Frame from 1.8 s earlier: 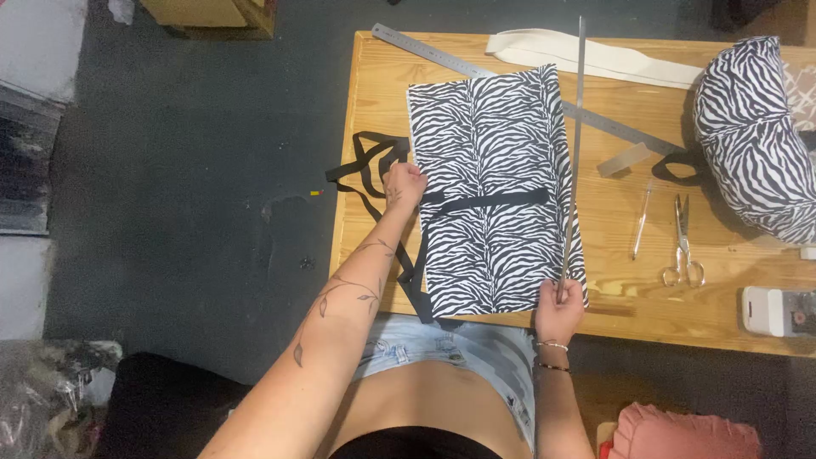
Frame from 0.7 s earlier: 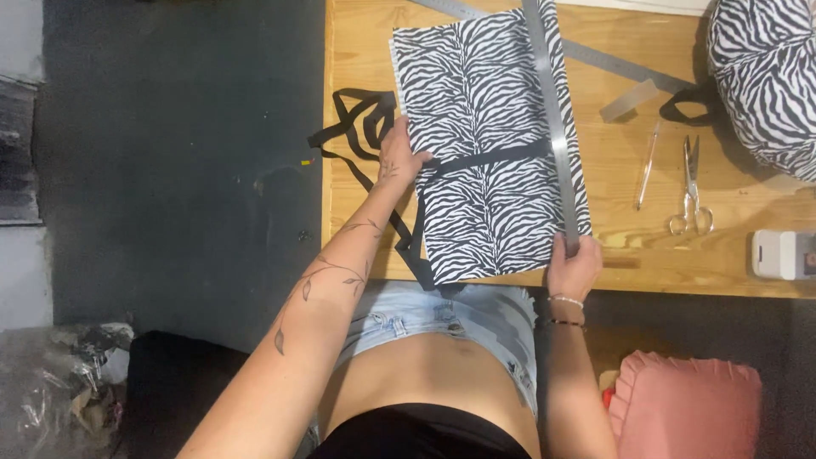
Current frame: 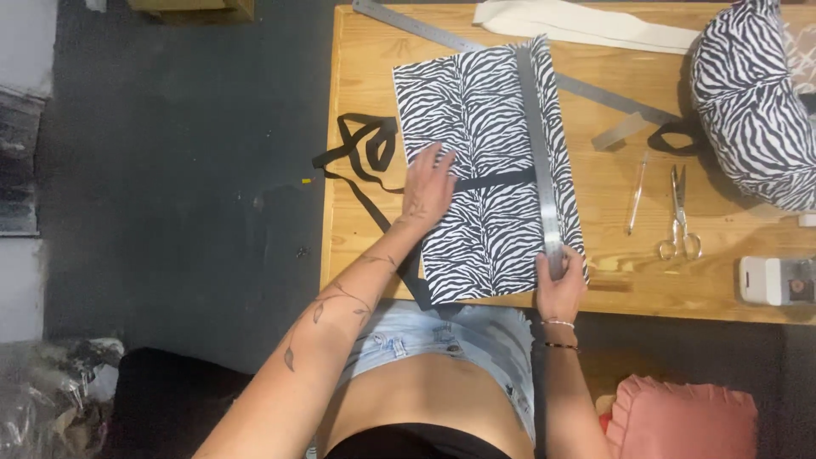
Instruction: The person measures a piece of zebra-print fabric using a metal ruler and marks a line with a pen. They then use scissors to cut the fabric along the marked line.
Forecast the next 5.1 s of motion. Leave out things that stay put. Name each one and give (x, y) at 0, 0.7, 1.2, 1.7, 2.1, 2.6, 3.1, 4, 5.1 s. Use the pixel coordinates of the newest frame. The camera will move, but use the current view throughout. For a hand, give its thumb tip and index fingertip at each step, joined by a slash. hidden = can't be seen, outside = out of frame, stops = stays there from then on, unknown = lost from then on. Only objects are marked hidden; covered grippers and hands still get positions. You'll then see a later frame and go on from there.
metal ruler: (543, 179) (518, 192) (520, 198) (522, 192) (519, 193) (518, 192) (521, 194) stops
left hand: (453, 176)/(456, 151) (510, 179)/(511, 130) (512, 175)/(510, 123) (516, 185)/(514, 128) (519, 184)/(516, 126) (518, 183)/(515, 127) (515, 180)/(512, 123) (518, 184)/(515, 126) (520, 181)/(517, 127)
right hand: (539, 256)/(561, 248) (518, 259)/(539, 244) (523, 250)/(536, 235) (540, 258)/(551, 246) (529, 314)/(562, 309) (544, 314)/(554, 300) (547, 320)/(558, 298) (546, 312)/(558, 294) (536, 301)/(545, 286)

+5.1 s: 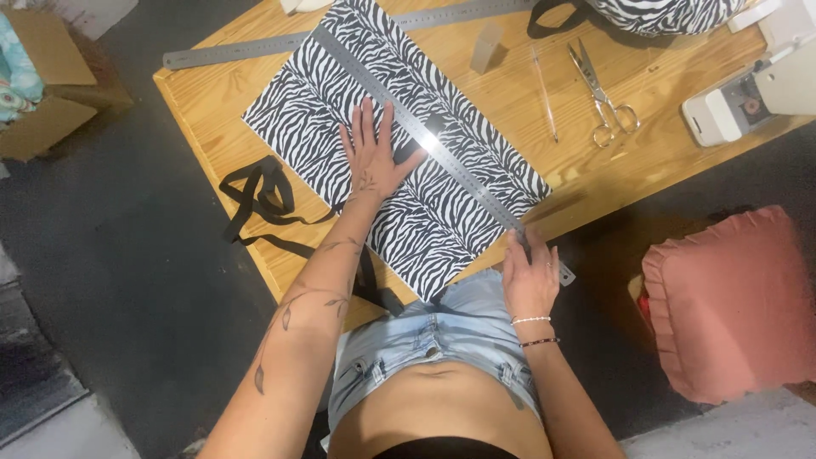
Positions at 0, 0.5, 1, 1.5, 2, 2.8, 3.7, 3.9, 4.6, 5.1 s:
metal ruler: (441, 153) (441, 156) (441, 156) (443, 155) (437, 148) (436, 153) (436, 154) (436, 154) (464, 151) (402, 145)
left hand: (427, 152)/(389, 102) (472, 222)/(463, 179) (450, 198)/(429, 159) (426, 170)/(404, 139) (356, 211)/(356, 199) (371, 197)/(365, 185) (378, 257)/(384, 251) (379, 266)/(383, 258) (423, 300)/(417, 265) (405, 231)/(401, 230)
right hand: (509, 251)/(510, 232) (507, 256)/(506, 234) (510, 256)/(506, 233) (511, 257)/(508, 232) (509, 251)/(513, 233) (383, 198)/(383, 191) (483, 209)/(479, 205) (477, 208)/(481, 194) (505, 190)/(501, 183) (456, 126)/(460, 116)

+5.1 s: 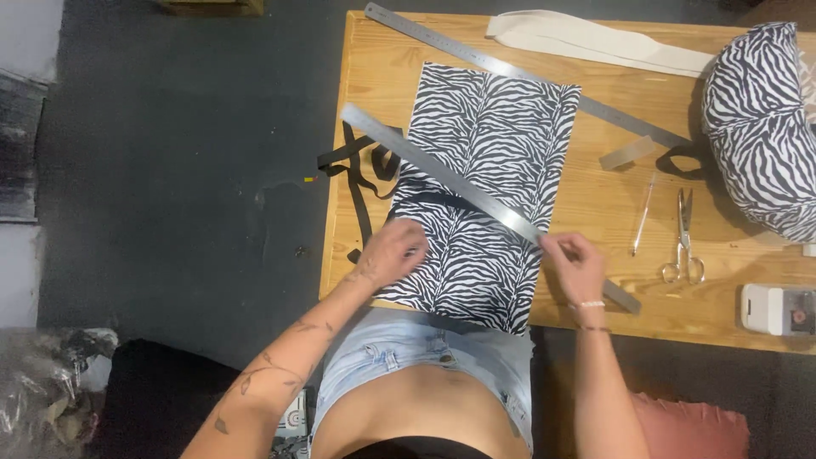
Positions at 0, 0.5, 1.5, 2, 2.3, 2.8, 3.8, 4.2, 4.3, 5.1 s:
metal ruler: (491, 207) (467, 188) (584, 213) (572, 211) (576, 210) (569, 211) stops
long black strap: (363, 166) (364, 171) (374, 165) (382, 145) (380, 139) (374, 138) (374, 146) stops
clear pen: (644, 214) (644, 214) (673, 203) (665, 209) stops
metal scissors: (683, 244) (683, 244) (748, 233) (720, 211) stops
left hand: (427, 251)/(426, 247) (390, 174)/(375, 152) (395, 169)/(391, 157) (408, 144)/(397, 127) (429, 198)/(433, 189) (382, 155)/(387, 144) (464, 218)/(450, 185) stops
right hand: (536, 240)/(543, 238) (511, 200)/(525, 205) (601, 210)/(622, 221) (586, 209)/(609, 214) (579, 210)/(606, 207) (569, 215)/(579, 204) (565, 214)/(574, 203) stops

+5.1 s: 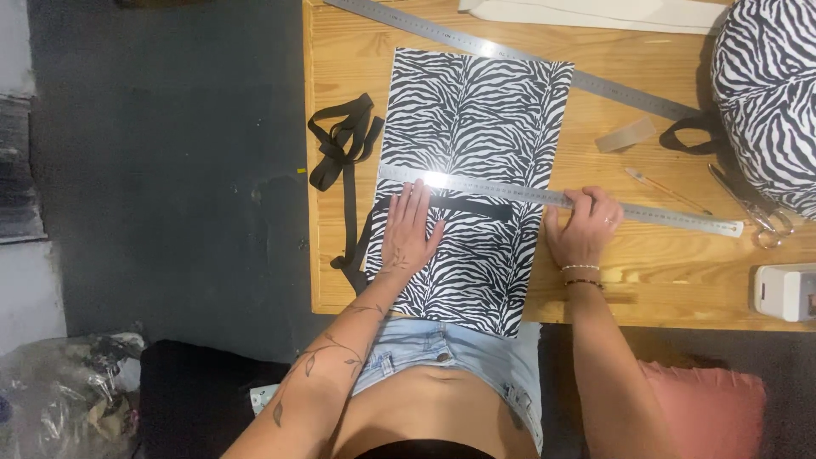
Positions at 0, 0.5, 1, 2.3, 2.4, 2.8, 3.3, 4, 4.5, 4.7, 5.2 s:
left hand: (443, 221)/(429, 187) (443, 221)/(428, 187) (442, 221)/(428, 187) (341, 274)/(341, 256) (327, 268)/(332, 254) (357, 283)/(352, 251) (362, 278)/(361, 255) (374, 268)/(365, 246) (375, 257)/(365, 228) stops
right hand: (550, 206)/(568, 194) (557, 208)/(570, 195) (557, 209)/(572, 195) (513, 279)/(531, 276) (515, 279)/(532, 277) (525, 273)/(531, 273) (531, 268)/(537, 271) (527, 138)/(538, 127) (532, 72)/(554, 69) (538, 76)/(552, 68) (542, 80)/(553, 72)

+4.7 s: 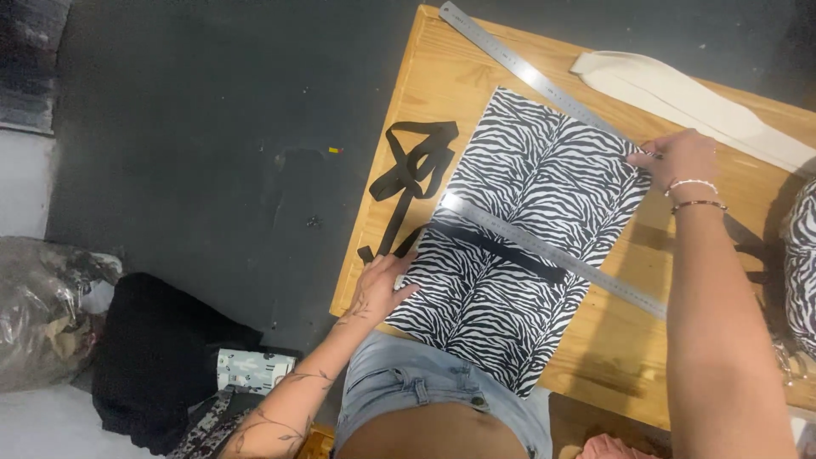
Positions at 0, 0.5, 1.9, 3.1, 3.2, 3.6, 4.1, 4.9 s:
left hand: (418, 285)/(415, 252) (415, 284)/(416, 253) (412, 280)/(418, 256) (418, 266)/(415, 249) (420, 265)/(417, 251) (419, 263)/(418, 252) stops
right hand: (625, 158)/(640, 153) (625, 160)/(637, 155) (439, 316)/(448, 288) (557, 323)/(582, 311) (546, 323)/(579, 308) (521, 316)/(557, 299) (516, 315)/(553, 299) (512, 316)/(556, 300)

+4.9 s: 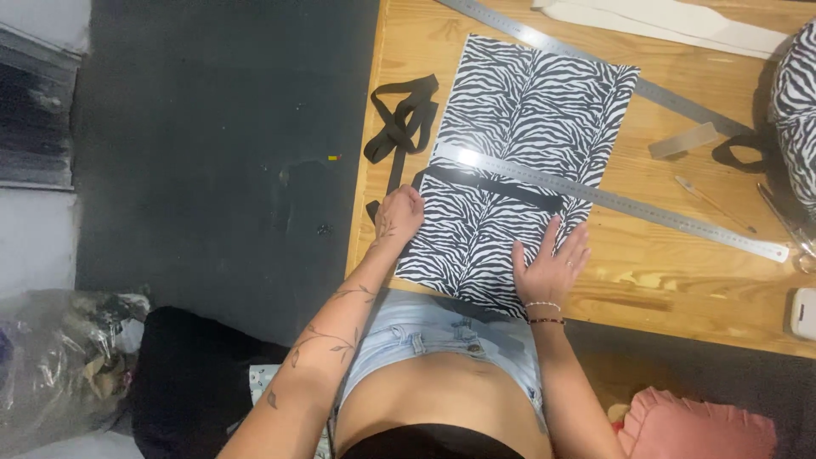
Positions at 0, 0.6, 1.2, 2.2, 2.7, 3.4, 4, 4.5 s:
left hand: (419, 201)/(418, 205) (568, 253)/(587, 229) (571, 272)/(592, 230) (564, 293)/(581, 256) (566, 279)/(588, 251) (503, 193)/(491, 147) (496, 190)/(494, 151) (496, 191)/(488, 149)
right hand: (516, 243)/(555, 217) (525, 245)/(567, 222) (504, 331)/(548, 306) (617, 109)/(597, 107) (636, 57)/(647, 47) (572, 220)/(611, 201) stops

